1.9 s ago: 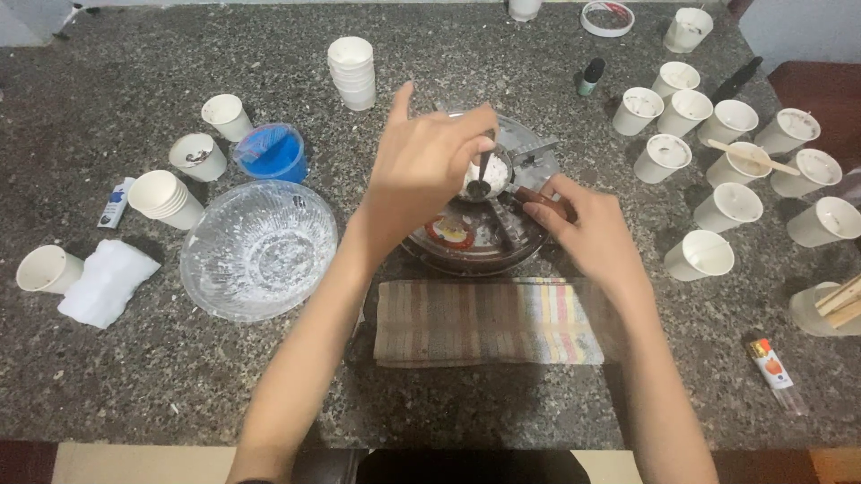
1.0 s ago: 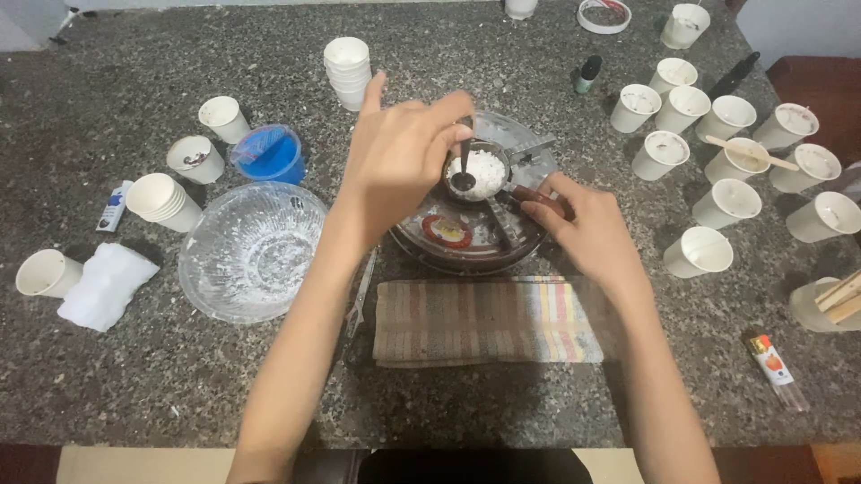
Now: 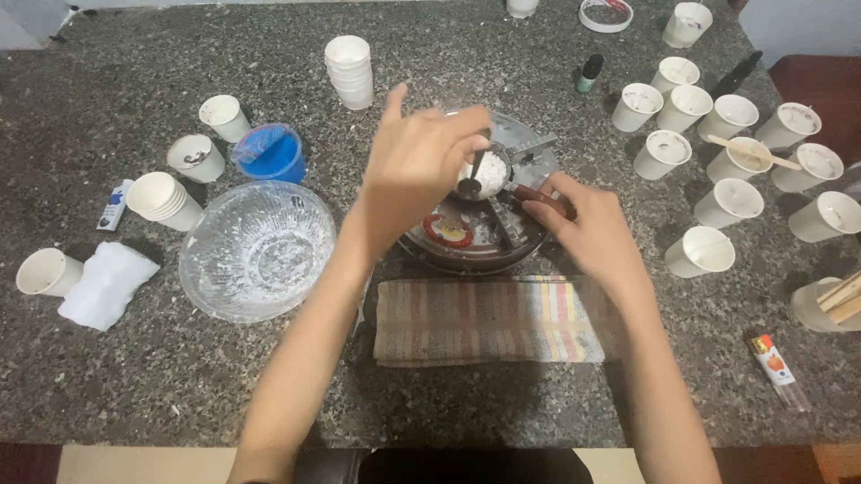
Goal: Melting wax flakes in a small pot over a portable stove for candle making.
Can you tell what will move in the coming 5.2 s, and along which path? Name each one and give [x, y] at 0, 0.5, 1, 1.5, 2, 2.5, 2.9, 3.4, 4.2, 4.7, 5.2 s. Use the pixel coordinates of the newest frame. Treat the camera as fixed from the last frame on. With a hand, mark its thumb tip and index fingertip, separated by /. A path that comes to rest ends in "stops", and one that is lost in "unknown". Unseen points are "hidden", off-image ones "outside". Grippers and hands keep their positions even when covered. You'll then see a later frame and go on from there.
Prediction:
small metal spoon: [475, 167] [476, 148] [459, 157] [462, 163] [468, 161] [476, 173] [473, 169] [472, 174] [490, 183] [460, 133] hidden
left hand: [474, 131]/[481, 150] [481, 145]/[469, 153] [464, 124]/[436, 135] [471, 135]/[452, 163] [477, 129]/[461, 145] [502, 154]/[474, 159] [491, 141]/[472, 144] [495, 153]/[468, 161] [508, 158]/[483, 171] [465, 107]/[456, 116] [490, 127]/[460, 134]

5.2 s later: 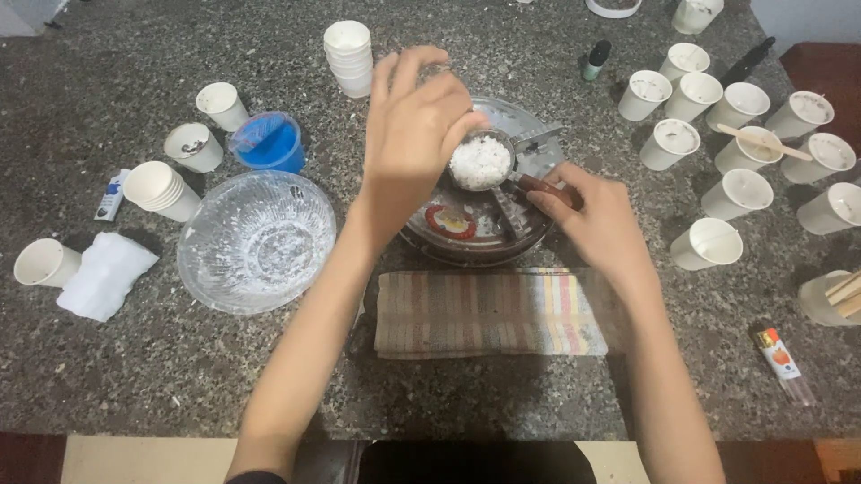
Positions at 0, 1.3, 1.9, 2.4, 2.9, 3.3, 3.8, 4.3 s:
small metal spoon: hidden hidden [477, 140] [489, 154] [479, 142] [494, 161] [487, 145] [494, 153]
left hand: [494, 115]/[464, 121] [486, 115]/[466, 117] [492, 100]/[466, 130] [507, 134]/[485, 135] [483, 97]/[467, 131] [512, 134]/[491, 139] [499, 109]/[481, 142] [507, 130]/[490, 141]

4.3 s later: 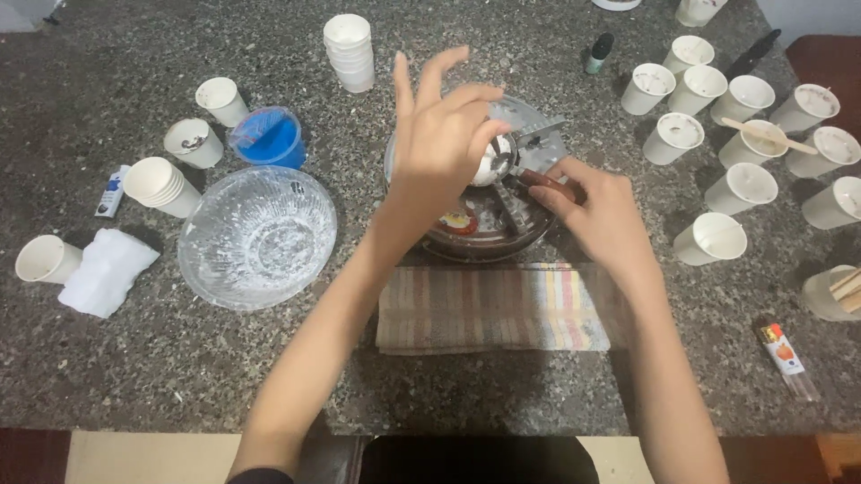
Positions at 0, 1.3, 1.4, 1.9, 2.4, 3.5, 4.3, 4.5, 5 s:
small metal spoon: [495, 147] [468, 122] [469, 122] [473, 123] [485, 128] [495, 154] [481, 134] [491, 149] [478, 139]
left hand: [508, 124]/[491, 134] [488, 97]/[459, 110] [488, 98]/[460, 112] [490, 97]/[467, 112] [502, 106]/[480, 111] [522, 139]/[500, 147] [501, 115]/[479, 123] [516, 129]/[481, 143] [500, 113]/[467, 135]

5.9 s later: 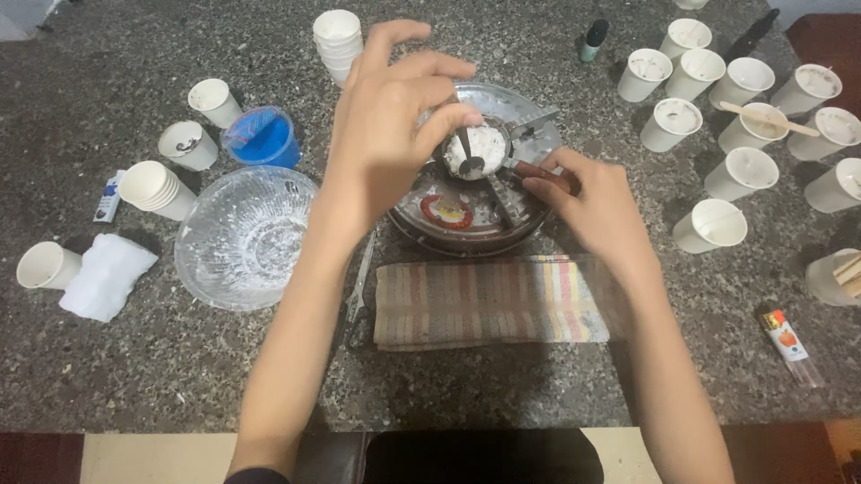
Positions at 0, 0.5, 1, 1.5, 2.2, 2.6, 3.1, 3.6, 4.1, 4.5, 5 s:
small metal spoon: [465, 145] [462, 137] [488, 152] [478, 141] [463, 137] [467, 144] [469, 142] [471, 153] [479, 146] [487, 160] [478, 136]
left hand: [481, 106]/[448, 135] [473, 102]/[454, 128] [511, 128]/[489, 144] [491, 111]/[483, 124] [480, 113]/[468, 120] [486, 115]/[470, 133] [482, 113]/[481, 129] [486, 123]/[475, 137] [490, 114]/[482, 131] [509, 139]/[492, 151] [489, 104]/[467, 125]

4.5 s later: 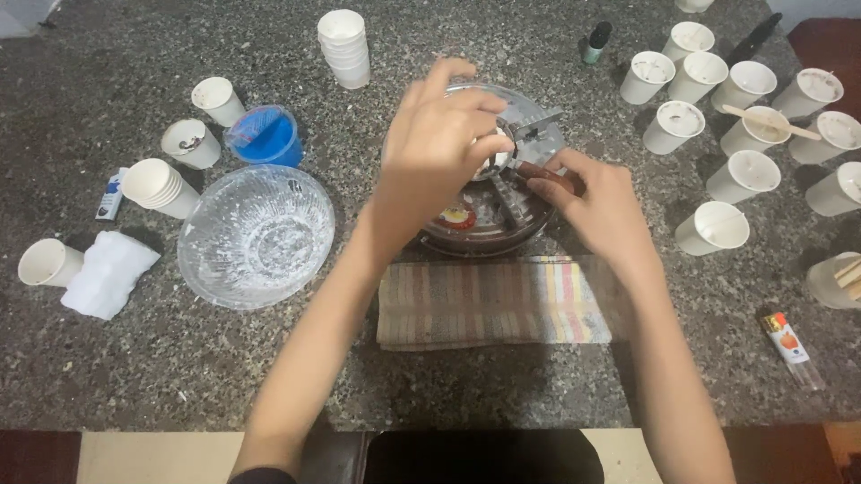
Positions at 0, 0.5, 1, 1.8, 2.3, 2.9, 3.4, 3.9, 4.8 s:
small metal spoon: [492, 160] [484, 135] [487, 149] [485, 138] [493, 145] [480, 133] [477, 121] [479, 126] [485, 129]
left hand: [515, 138]/[496, 151] [496, 104]/[473, 124] [500, 122]/[494, 140] [508, 116]/[485, 129] [508, 125]/[492, 142] [494, 110]/[478, 135] [491, 98]/[469, 126] [496, 102]/[476, 130] [494, 115]/[463, 134]

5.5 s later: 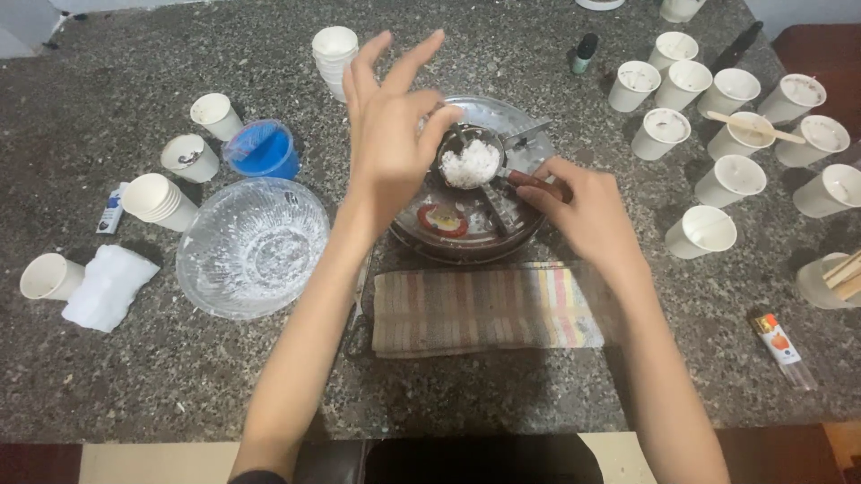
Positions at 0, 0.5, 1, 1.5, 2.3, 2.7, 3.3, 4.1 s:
small metal spoon: [452, 137] [471, 148] [457, 141] [483, 158] [484, 168] [464, 164] [458, 161] [472, 169]
left hand: [459, 105]/[438, 140] [483, 129]/[461, 153] [472, 109]/[441, 144] [495, 134]/[477, 159] [502, 151]/[475, 161] [470, 136]/[463, 150] [459, 130]/[447, 154] [485, 139]/[468, 167]

